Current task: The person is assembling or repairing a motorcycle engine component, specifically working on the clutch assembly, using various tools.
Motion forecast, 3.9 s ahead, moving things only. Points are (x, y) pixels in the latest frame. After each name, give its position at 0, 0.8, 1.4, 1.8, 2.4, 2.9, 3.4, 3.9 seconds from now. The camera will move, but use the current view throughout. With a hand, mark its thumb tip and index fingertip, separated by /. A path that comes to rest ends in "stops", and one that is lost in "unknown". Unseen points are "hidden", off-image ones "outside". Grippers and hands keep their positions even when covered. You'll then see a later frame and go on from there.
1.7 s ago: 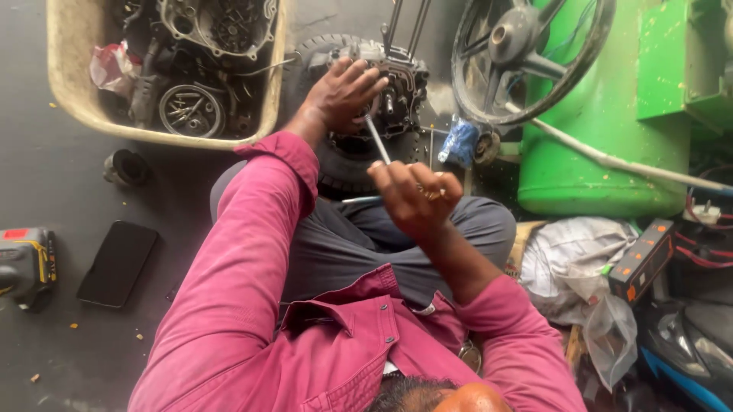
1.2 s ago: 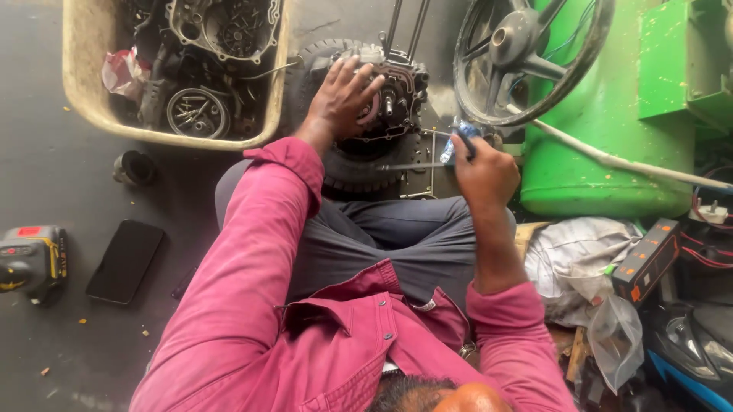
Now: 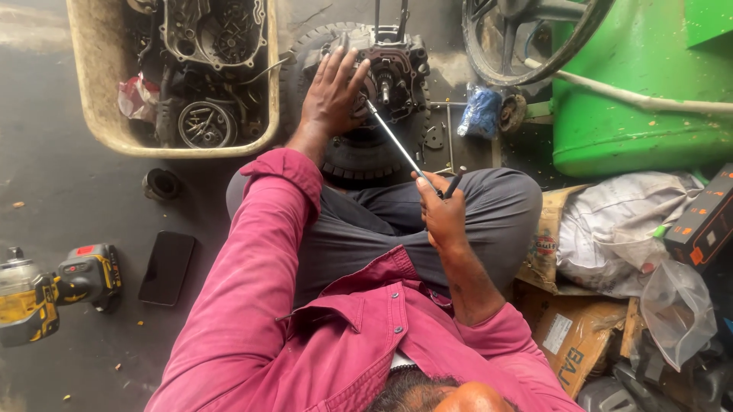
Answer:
T-handle socket wrench: (407, 154) (393, 157) (359, 140) (360, 137) (365, 146) (375, 156) (372, 142) (366, 137)
left hand: (362, 118)/(366, 58) (360, 107)/(364, 58) (350, 94)/(354, 54) (356, 92)/(348, 52) (358, 104)/(370, 61) (361, 105)/(367, 54) (358, 100)/(362, 52) (362, 96)/(355, 47)
right hand: (420, 181)/(412, 175) (410, 175)/(390, 170) (350, 151)/(343, 152) (348, 157)/(350, 156) (337, 190)/(346, 172) (375, 180)/(363, 171) (375, 154)/(356, 149) (350, 160)/(347, 150)

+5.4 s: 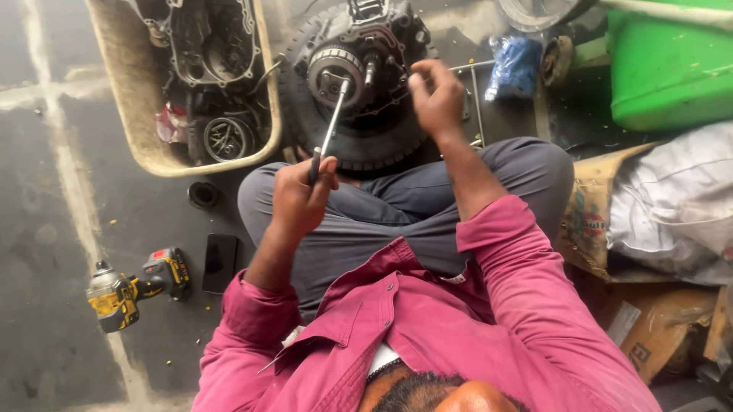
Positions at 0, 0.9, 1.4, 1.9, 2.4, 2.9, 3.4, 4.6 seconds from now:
T-handle socket wrench: (329, 130) (333, 124) (325, 129) (327, 131) (322, 134) (314, 128) (327, 128) (328, 125)
yellow-handled screwdriver: hidden hidden (464, 72) (377, 29) (369, 28) (369, 26) (367, 21) (369, 20)
left hand: (334, 162)/(333, 180) (345, 160)/(332, 176) (342, 164)/(330, 172) (346, 166)/(329, 179) (343, 168)/(329, 180) (324, 157)/(320, 174) (330, 161)/(336, 189) (346, 161)/(343, 167)
right hand: (409, 81)/(414, 70) (457, 99)/(464, 94) (455, 95)/(472, 96) (381, 14)/(394, 13) (363, 13)/(375, 13) (354, 14)/(375, 1) (356, 8)/(369, 6) (358, 16)/(375, 10)

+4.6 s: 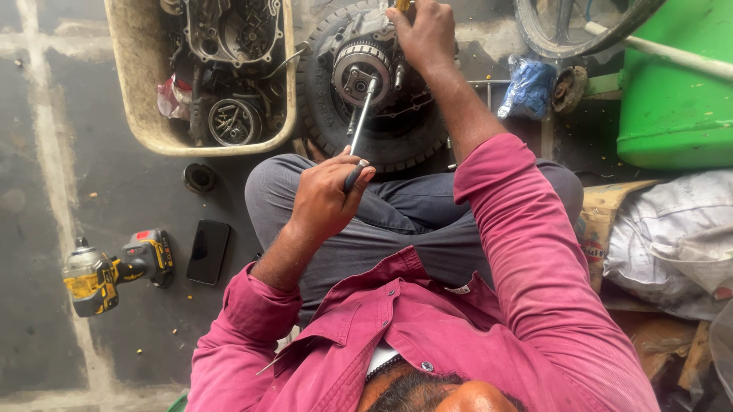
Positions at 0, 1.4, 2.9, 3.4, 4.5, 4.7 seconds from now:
T-handle socket wrench: (357, 130) (374, 130) (372, 130) (362, 126) (353, 135) (355, 133)
yellow-handled screwdriver: (400, 16) (392, 111) (395, 112) (393, 112) stops
left hand: (373, 171)/(366, 175) (353, 153)/(363, 157) (341, 158)/(348, 189) (320, 142)/(330, 176) (290, 148)/(313, 186) (285, 147)/(306, 188)
right hand: (389, 10)/(406, 6) (388, 122)/(400, 110) (385, 116)/(402, 111) (384, 117)/(395, 110) (388, 117)/(392, 116) (387, 118)/(391, 117)

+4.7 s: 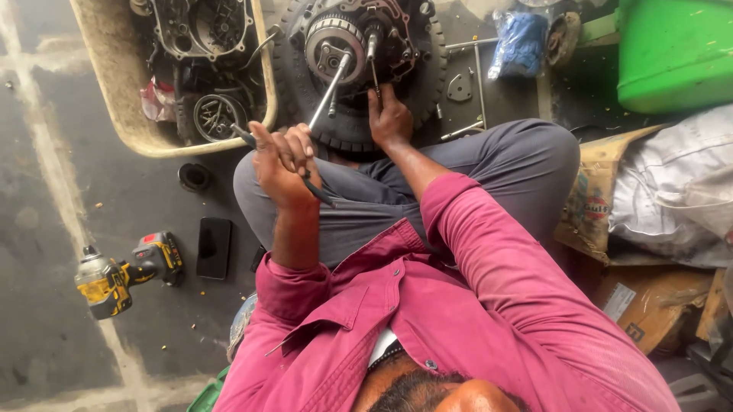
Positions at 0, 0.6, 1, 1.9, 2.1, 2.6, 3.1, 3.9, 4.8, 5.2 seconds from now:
T-handle socket wrench: (321, 108) (326, 111) (322, 111) (326, 110) (328, 107) (325, 104) (326, 96) (335, 109) (308, 91) (324, 115)
left hand: (253, 132)/(284, 170) (251, 147)/(294, 173) (241, 148)/(288, 173) (329, 148)/(311, 168) (336, 143)/(312, 165) (350, 162)/(316, 169) (340, 165)/(307, 166) (357, 176)/(349, 173) (277, 134)/(283, 175) (318, 159)/(301, 184)

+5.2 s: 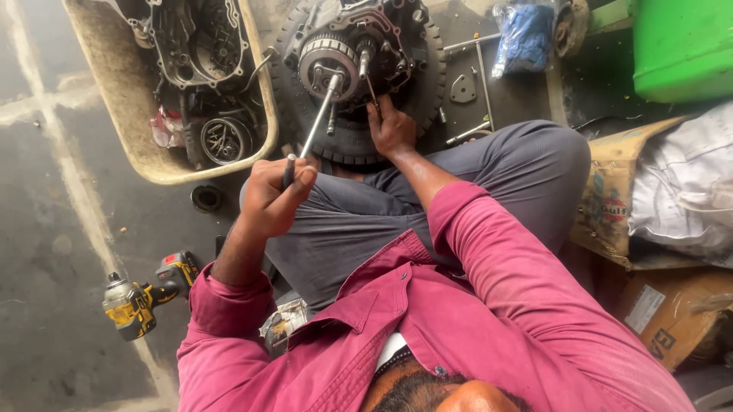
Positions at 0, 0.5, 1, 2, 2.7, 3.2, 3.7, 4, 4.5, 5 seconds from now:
T-handle socket wrench: (315, 125) (315, 119) (325, 121) (286, 135) (297, 130) (297, 128) (280, 114) (294, 143) (282, 140) (285, 136)
left hand: (312, 169)/(297, 194) (327, 171)/(311, 179) (353, 199)/(313, 199) (285, 177)/(280, 202) (313, 188)/(291, 195) (324, 202)/(291, 201) (276, 152)/(269, 150) (241, 166)/(265, 195) (214, 169)/(249, 198) (228, 172)/(256, 204)

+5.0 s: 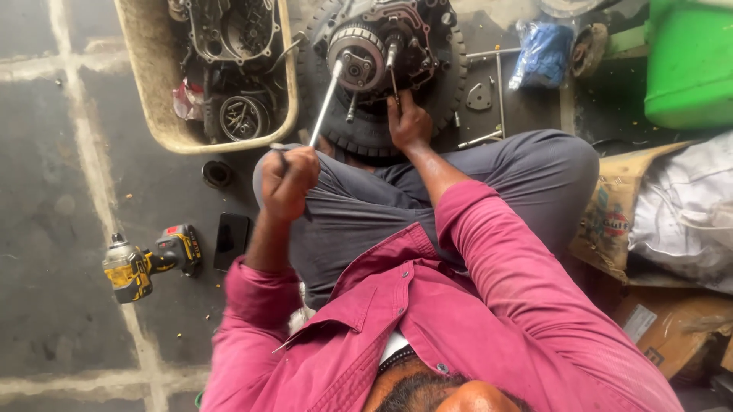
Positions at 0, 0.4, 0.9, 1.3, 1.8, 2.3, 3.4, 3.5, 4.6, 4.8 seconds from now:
T-handle socket wrench: (322, 114) (330, 109) (329, 102) (329, 95) (328, 96) (322, 101) (313, 86) (307, 86) (337, 68) (342, 68)
left hand: (264, 142)/(283, 178) (350, 163)/(328, 171) (359, 164)/(331, 168) (330, 133)/(313, 162) (336, 137)/(321, 162) (241, 138)/(280, 161) (278, 139)/(276, 121) (250, 130)/(255, 105) (307, 115)/(314, 93) (319, 108)/(321, 88)
right hand: (391, 97)/(397, 95) (392, 96)/(397, 92) (391, 96)/(396, 95) (391, 97)/(396, 94) (391, 95)/(397, 93) (393, 87)/(402, 83) (387, 87)/(395, 90) (388, 86)/(396, 88) (283, 88)/(280, 80) (273, 106)/(280, 66)

